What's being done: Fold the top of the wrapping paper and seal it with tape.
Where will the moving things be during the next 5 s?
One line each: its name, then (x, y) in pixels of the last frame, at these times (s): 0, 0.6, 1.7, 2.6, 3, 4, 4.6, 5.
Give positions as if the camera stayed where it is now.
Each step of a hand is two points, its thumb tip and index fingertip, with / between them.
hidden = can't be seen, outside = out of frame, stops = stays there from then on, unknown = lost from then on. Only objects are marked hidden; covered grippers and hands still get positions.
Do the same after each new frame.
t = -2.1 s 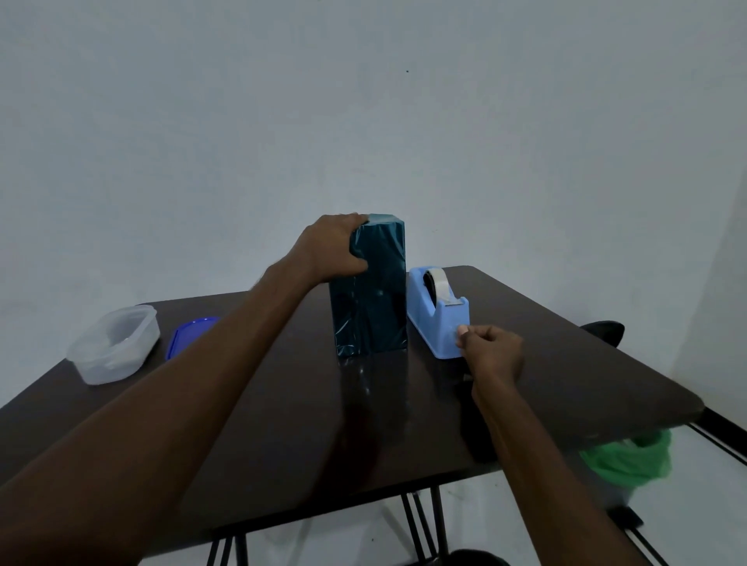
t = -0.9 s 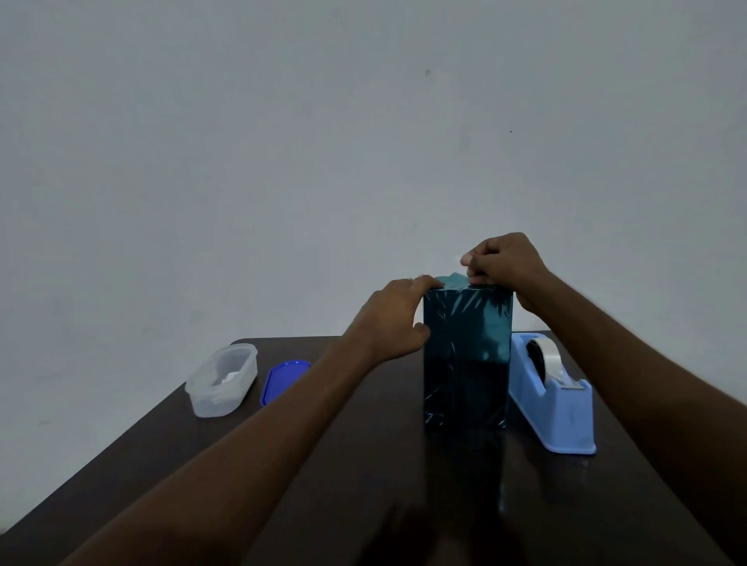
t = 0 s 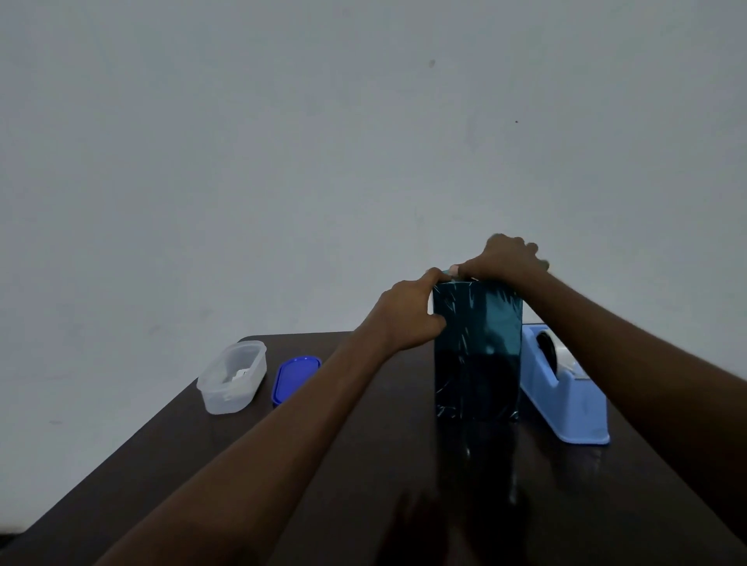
teal foil-wrapped box: (477, 349) (478, 347) (473, 341) (465, 344) (454, 341) (452, 347) (454, 349) (458, 349)
left hand: (437, 315)/(449, 282) (470, 269)/(445, 274) (455, 242)/(444, 245) (448, 273)/(428, 279) (447, 255)/(438, 268) (455, 253)/(458, 247) (458, 270)/(458, 265) (457, 274)/(458, 266)
right hand: (452, 275)/(489, 265) (488, 269)/(489, 276) (477, 257)/(472, 266) (515, 247)/(507, 252) (464, 294)/(467, 275) (474, 274)/(480, 284) (486, 272)/(474, 270) (490, 273)/(471, 274)

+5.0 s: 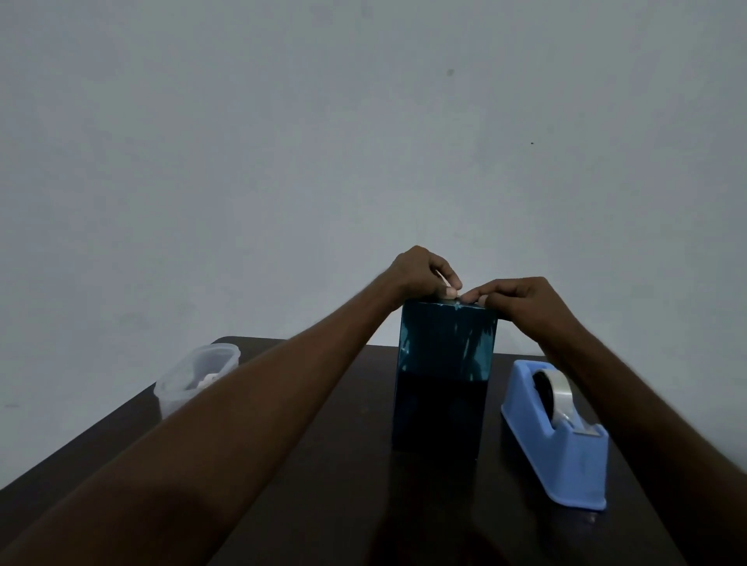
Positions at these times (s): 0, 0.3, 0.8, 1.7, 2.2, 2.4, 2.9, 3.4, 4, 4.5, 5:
teal foil-wrapped box: (445, 378) (444, 376) (444, 376) (468, 382) (467, 378) (465, 377) (466, 376) (467, 377) (464, 374) stops
piece of clear tape: hidden hidden hidden hidden (590, 410) (589, 423) (588, 439) (594, 411) (479, 281) (465, 284) (459, 293)
left hand: (452, 296)/(454, 288) (416, 281)/(435, 283) (454, 322)/(452, 291) (486, 343)/(469, 312) (478, 336)/(474, 304) (477, 336)/(473, 303) (475, 337)/(471, 302) (473, 337)/(473, 301) (459, 333)/(462, 290) (466, 336)/(448, 302) (463, 336)/(450, 298)
right hand: (488, 299)/(468, 298) (486, 297)/(467, 297) (488, 300)/(469, 299) (592, 416)/(594, 416) (601, 414)/(603, 424) (597, 426)/(601, 444) (583, 453)/(584, 462) (599, 423)/(598, 432) (483, 280)/(484, 283) (463, 277)/(477, 285) (456, 289)/(477, 292)

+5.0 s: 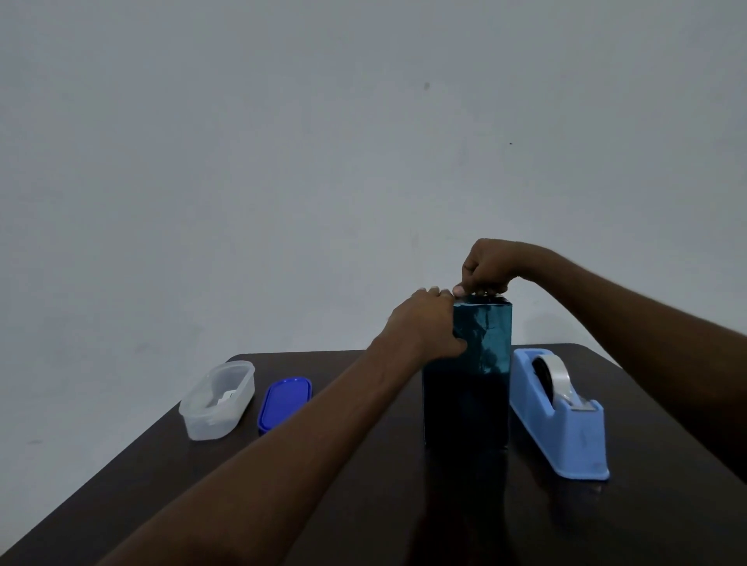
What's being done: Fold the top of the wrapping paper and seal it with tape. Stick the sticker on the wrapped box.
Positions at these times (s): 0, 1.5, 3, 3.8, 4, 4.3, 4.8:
teal foil-wrapped box: (467, 373) (466, 375) (375, 423) stops
left hand: (465, 337)/(449, 302) (442, 299)/(437, 299) (351, 383)/(332, 400) (221, 405)/(223, 405) (207, 388)/(215, 398) (222, 405)/(231, 389) (227, 395)/(228, 378)
right hand: (454, 293)/(474, 293) (479, 299)/(476, 306) (399, 384)/(418, 414) (215, 453)/(255, 401) (210, 455)/(251, 409) stops

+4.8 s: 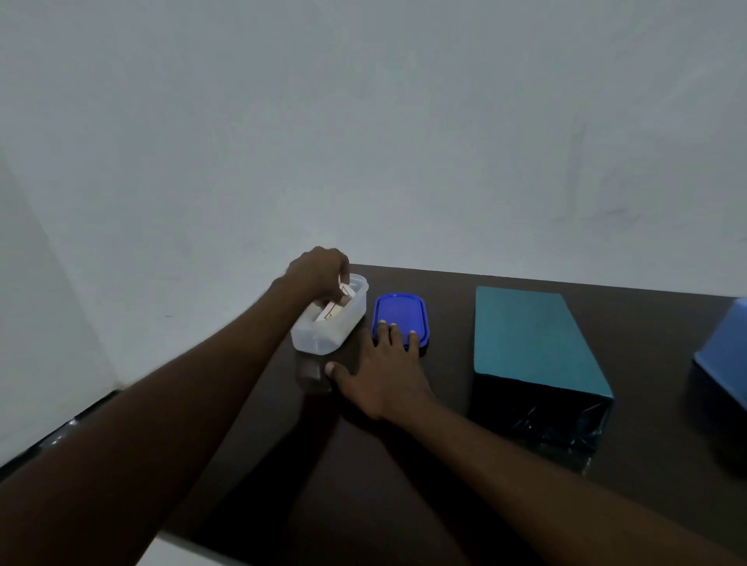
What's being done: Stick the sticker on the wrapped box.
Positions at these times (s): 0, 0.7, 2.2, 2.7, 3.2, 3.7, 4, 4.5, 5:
printed gift sticker: (336, 306) (331, 285) (586, 252) (611, 258) (609, 259) (612, 263) (610, 264) (600, 264) (618, 253)
left hand: (342, 303)/(342, 285) (324, 256)/(329, 251) (575, 246)/(578, 244) (600, 253)/(602, 250) (608, 245)/(593, 260) (605, 260)/(596, 267) (602, 258)/(592, 268) (600, 259)/(587, 270) (609, 251)/(603, 263)
right hand: (330, 363)/(366, 324) (339, 359)/(366, 321) (590, 251)/(571, 253) (612, 254)/(594, 260) (602, 250)/(589, 274) (610, 259)/(596, 279) (609, 257)/(593, 281) (604, 256)/(591, 281) (619, 253)/(600, 276)

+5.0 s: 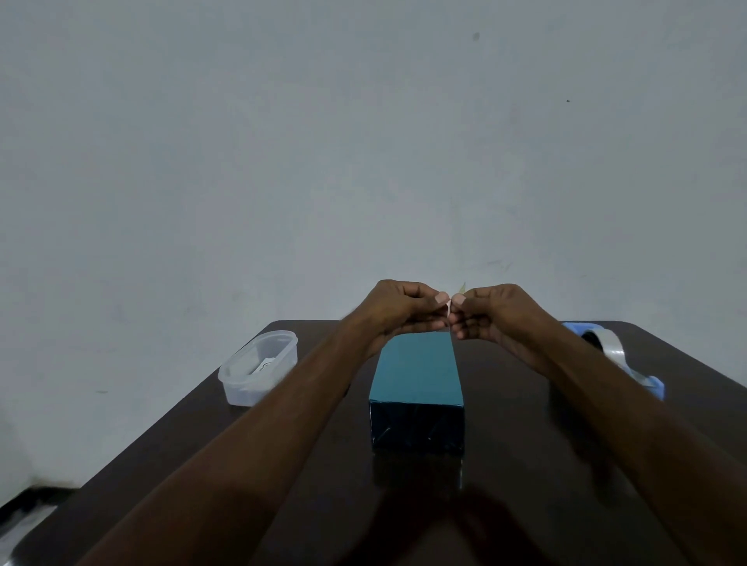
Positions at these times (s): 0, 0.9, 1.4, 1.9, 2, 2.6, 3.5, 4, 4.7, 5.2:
printed gift sticker: (454, 300) (462, 301) (463, 304) (448, 305) (444, 311) (423, 336) (427, 306) (420, 325) (417, 334) (419, 340)
white sticker backing paper: hidden hidden (456, 312) (426, 307) (406, 314) (342, 414) stops
left hand: (446, 300)/(447, 308) (456, 300)/(452, 309) (455, 302)/(453, 309) (409, 303)/(404, 311) (384, 312)/(379, 321) (313, 406)/(306, 405) (400, 308)/(396, 312) (401, 324)/(391, 328) (398, 337)/(386, 336) (401, 340)/(388, 333)
right hand: (454, 300)/(448, 317) (462, 301)/(455, 316) (464, 308)/(457, 317) (462, 309)/(457, 314) (465, 311)/(461, 315) (437, 327)/(448, 331) (451, 310)/(455, 319) (444, 326)/(448, 336) (440, 333)/(449, 343) (442, 339)/(453, 348)

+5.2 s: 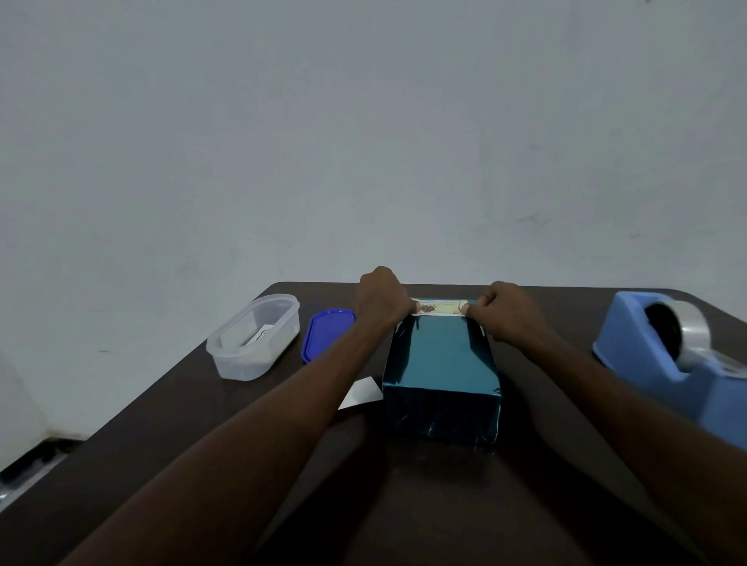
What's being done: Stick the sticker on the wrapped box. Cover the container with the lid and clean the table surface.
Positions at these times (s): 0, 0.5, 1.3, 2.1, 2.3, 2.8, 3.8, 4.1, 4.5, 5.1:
blue plastic lid: (328, 334) (328, 334) (328, 334) (258, 342) (292, 345) (205, 289) (222, 322) (223, 322) (230, 310) (222, 299)
clear plastic container: (253, 337) (253, 337) (253, 337) (249, 337) (242, 340) (242, 340) (248, 342) (250, 342) (251, 330) (241, 317)
left hand: (420, 308)/(404, 300) (408, 302)/(409, 302) (341, 294)/(351, 296) (252, 314)/(248, 313) (224, 307)/(229, 308) (232, 274)/(232, 281) (240, 320)/(225, 323) (238, 316)/(248, 308) (231, 305)/(248, 287) (223, 275)/(226, 274)
right hand: (468, 307)/(481, 319) (474, 305)/(459, 299) (444, 293)/(448, 292) (301, 352)/(307, 346) (336, 309)/(335, 305) (264, 284)/(286, 278) (270, 331)/(280, 329) (277, 309)/(293, 316) (278, 306)/(286, 306) (262, 279)/(274, 293)

